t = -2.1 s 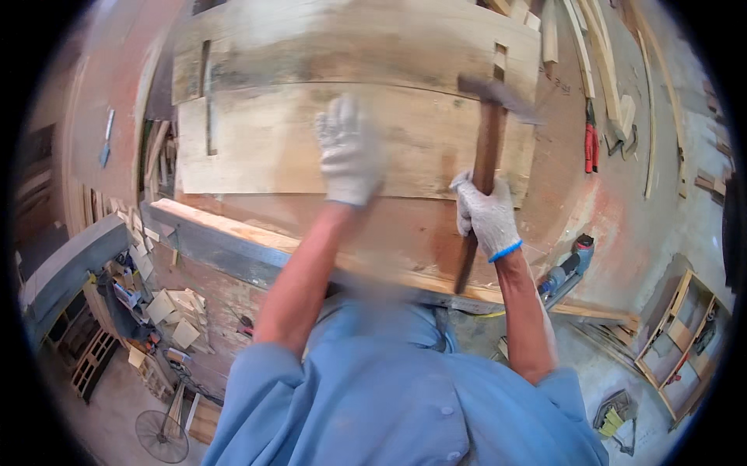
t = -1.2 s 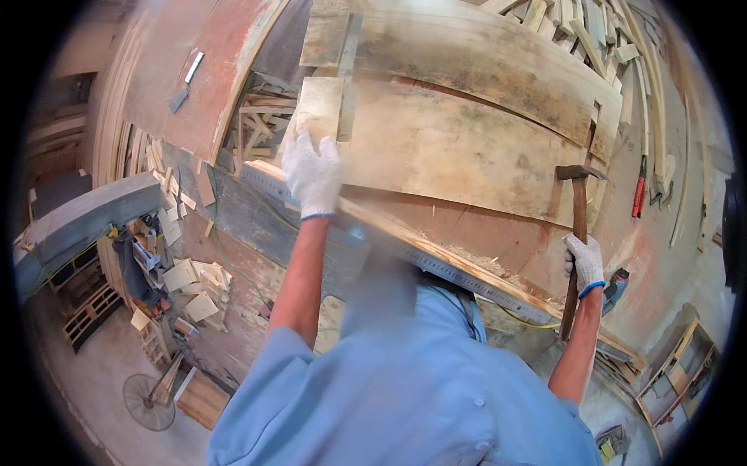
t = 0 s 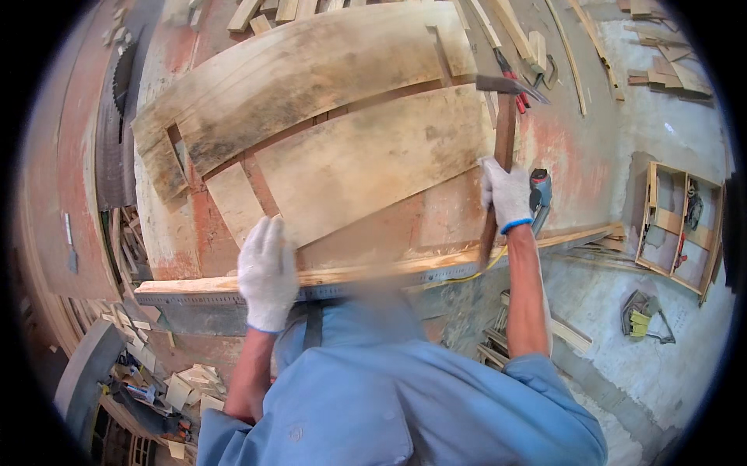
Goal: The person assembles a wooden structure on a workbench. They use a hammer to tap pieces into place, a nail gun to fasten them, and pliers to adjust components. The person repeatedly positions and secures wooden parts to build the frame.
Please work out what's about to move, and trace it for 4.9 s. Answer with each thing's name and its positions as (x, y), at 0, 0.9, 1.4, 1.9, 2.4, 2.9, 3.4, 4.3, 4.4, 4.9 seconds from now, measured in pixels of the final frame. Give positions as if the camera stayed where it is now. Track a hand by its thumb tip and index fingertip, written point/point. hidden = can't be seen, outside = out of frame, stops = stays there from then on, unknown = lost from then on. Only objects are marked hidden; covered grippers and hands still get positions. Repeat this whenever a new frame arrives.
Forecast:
claw hammer with wooden handle: (503, 146) (343, 196) (265, 237) (468, 157) (568, 169) stops
mottled slotted plywood board: (356, 163) (360, 159) (349, 146) (364, 161) (393, 149) (379, 159) (352, 74) (368, 81) (395, 83) (492, 100)
slotted plywood board with dark streak and pale back: (303, 76) (303, 76) (303, 76) (303, 76) (303, 76) (303, 76) (303, 76) (354, 25) (380, 68) (376, 134)
left hand: (285, 246)/(274, 219) (328, 236)/(314, 213) (322, 232)/(317, 220) (310, 232)/(303, 213) (251, 236)/(231, 223) (219, 232)/(206, 225) (110, 154)/(126, 157) (90, 180)/(105, 161) (82, 191)/(100, 165) (162, 170)/(167, 165)
right hand: (479, 161)/(481, 176) (386, 216)/(389, 205) (318, 228)/(323, 216) (468, 178)/(477, 175) (515, 153)/(528, 146) (514, 146)/(517, 150) (509, 56)/(507, 57) (533, 73)/(510, 63) (562, 95)/(535, 81) (490, 151)/(486, 152)

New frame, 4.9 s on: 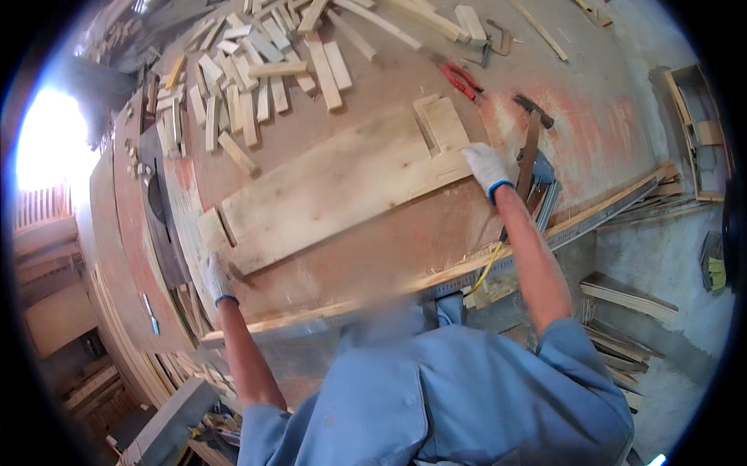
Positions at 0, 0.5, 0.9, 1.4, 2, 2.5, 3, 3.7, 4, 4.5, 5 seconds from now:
mottled slotted plywood board: (427, 103) (439, 130) stops
slotted plywood board with dark streak and pale back: (344, 184) (343, 177) (351, 178) (351, 178) (351, 178) (351, 178) (351, 178) (351, 178) (351, 178) (328, 182) (320, 195)
long thin wooden strip: (538, 27) (538, 27) (538, 27) (538, 27) outside (426, 89) (330, 177) (327, 257) (324, 226) (337, 221) hidden
left hand: (204, 261)/(207, 256) (299, 193)/(284, 182) (346, 177)/(330, 161) (339, 189)/(318, 176) (343, 191)/(324, 172) (343, 165)/(331, 152) (338, 220)/(343, 223) (317, 277)/(317, 279) (291, 247)/(303, 250) (211, 258)/(208, 254) (206, 286)/(197, 280)
right hand: (459, 150)/(460, 152) (454, 121)/(459, 124) (474, 36)/(482, 41) (546, 46)/(559, 48) (538, 50)/(550, 55) (369, 164)/(364, 167) (350, 306)/(356, 304) (449, 187)/(461, 184) (450, 163)/(460, 163) (470, 151)/(471, 143) (460, 180)/(458, 169)

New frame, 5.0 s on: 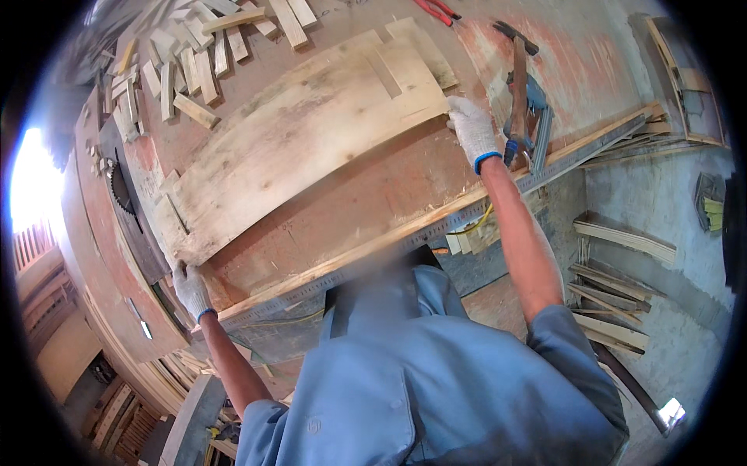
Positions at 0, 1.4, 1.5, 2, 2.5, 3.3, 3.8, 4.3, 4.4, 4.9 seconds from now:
slotted plywood board with dark streak and pale back: (298, 140) (285, 151) (292, 147) stops
pneumatic nail gun: (533, 116) (533, 116) (533, 116) (533, 116) (533, 116) (533, 116) (523, 95) (486, 105) (475, 107) (487, 118)
left hand: (187, 265)/(177, 261) (193, 269)/(181, 250) (192, 271)/(180, 254) (189, 274)/(176, 256) (191, 278)/(176, 260) (369, 153)/(376, 121) (370, 152)/(372, 124) (374, 151)/(376, 123) stops
right hand: (452, 111)/(448, 100) (466, 103)/(461, 93) (463, 105)/(457, 95) (450, 115)/(447, 102) (446, 118)/(447, 107) (552, 126)/(558, 129) (515, 104)/(516, 104) (497, 130)/(498, 128) (485, 131)/(490, 132) (490, 140)/(495, 143)

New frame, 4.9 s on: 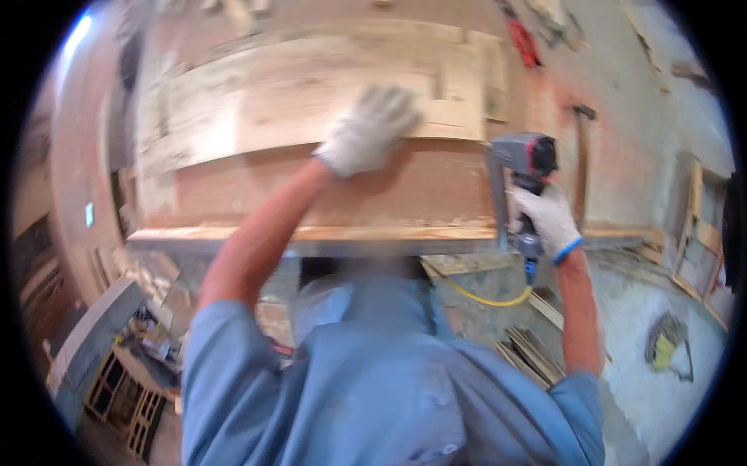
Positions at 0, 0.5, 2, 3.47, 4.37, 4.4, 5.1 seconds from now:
slotted plywood board with dark streak and pale back: (315, 99) (315, 99) (340, 84) (364, 102) (357, 106) (354, 106) (356, 99)
pneumatic nail gun: (523, 172) (470, 193) (255, 158) (504, 173) (393, 158) (389, 154) (437, 186)
left hand: (398, 143)/(417, 114) (213, 166)/(210, 136) (203, 169)/(195, 147) (274, 158)/(281, 128) (276, 157)/(282, 123) (275, 157)/(282, 123) (264, 125)/(268, 100)
right hand: (513, 193)/(516, 198) (465, 208)/(467, 214) (264, 179)/(272, 180) (506, 171)/(500, 174) (389, 174)/(396, 179) (382, 173)/(391, 179) (430, 207)/(447, 206)

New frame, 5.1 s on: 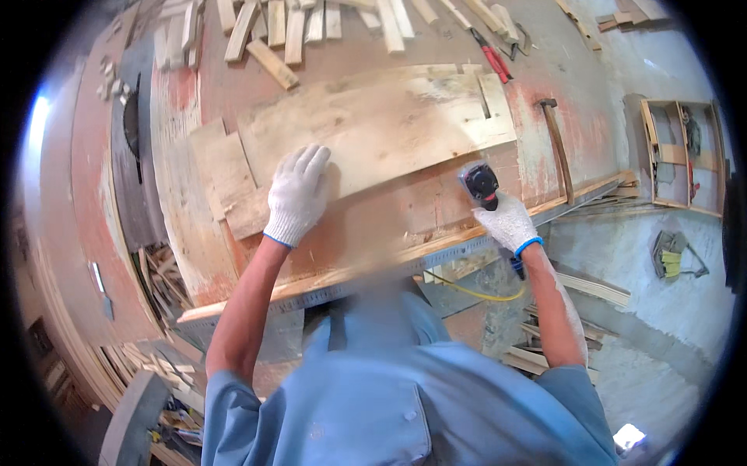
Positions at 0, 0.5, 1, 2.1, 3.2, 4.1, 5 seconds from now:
slotted plywood board with dark streak and pale back: (368, 140) (393, 131) (377, 128) (403, 227) (409, 235) (414, 223) (435, 187)
pneumatic nail gun: (482, 192) (494, 204) (486, 200) (492, 227) stops
short pale wooden batten: hidden hidden hidden hidden hidden (364, 90) (491, 124)
short yellowish wooden block: hidden outside hidden outside (354, 32) stops
left hand: (322, 174)/(323, 150) (327, 110)/(321, 102) (318, 93)/(309, 98) (340, 14)/(340, 0) (314, 3)/outside (344, 83)/(341, 66) (487, 111)/(482, 101)
right hand: (478, 210)/(485, 207) (492, 225)/(499, 215) (492, 224)/(492, 225) (536, 160)/(520, 171) (537, 165)/(529, 180) (538, 158)/(524, 174) (518, 146)/(500, 138)

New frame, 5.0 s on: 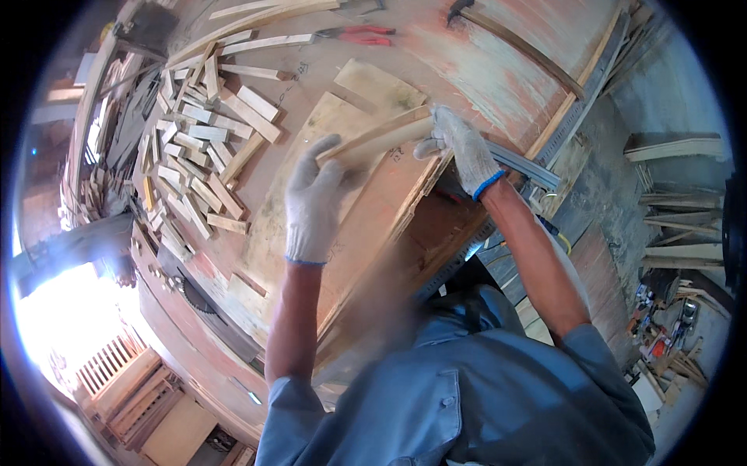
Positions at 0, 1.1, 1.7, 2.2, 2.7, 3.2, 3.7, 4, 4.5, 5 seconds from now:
slotted plywood board with dark streak and pale back: (379, 233) (389, 236) (388, 234) (386, 236) (394, 230) (420, 196) (405, 203) (406, 211) (439, 232) (442, 232)
pneumatic nail gun: (519, 175) (519, 175) (519, 175) (519, 175) (519, 175) (472, 191) (468, 189) (533, 205) (550, 302) (534, 314)
short pale wooden batten: (376, 136) (401, 150) (416, 145) (416, 146) (417, 144) (436, 142) (421, 141) (428, 156) (464, 186) (463, 190)
left hand: (334, 159)/(336, 139) (409, 161)/(398, 137) (418, 145)/(420, 130) (423, 144)/(426, 130) (432, 152)/(419, 129) (428, 158)/(420, 130) (401, 145)/(394, 125) (396, 150)/(393, 126) (449, 168)/(439, 158) (448, 168)/(431, 155)
right hand: (441, 110)/(420, 117) (435, 115)/(408, 134) (431, 114)/(417, 137) (425, 117)/(409, 134) (422, 128)/(420, 130) (483, 219)/(488, 187) (485, 202)/(486, 183) (544, 236)/(547, 209) (541, 341)/(552, 301) (553, 346)/(536, 298)

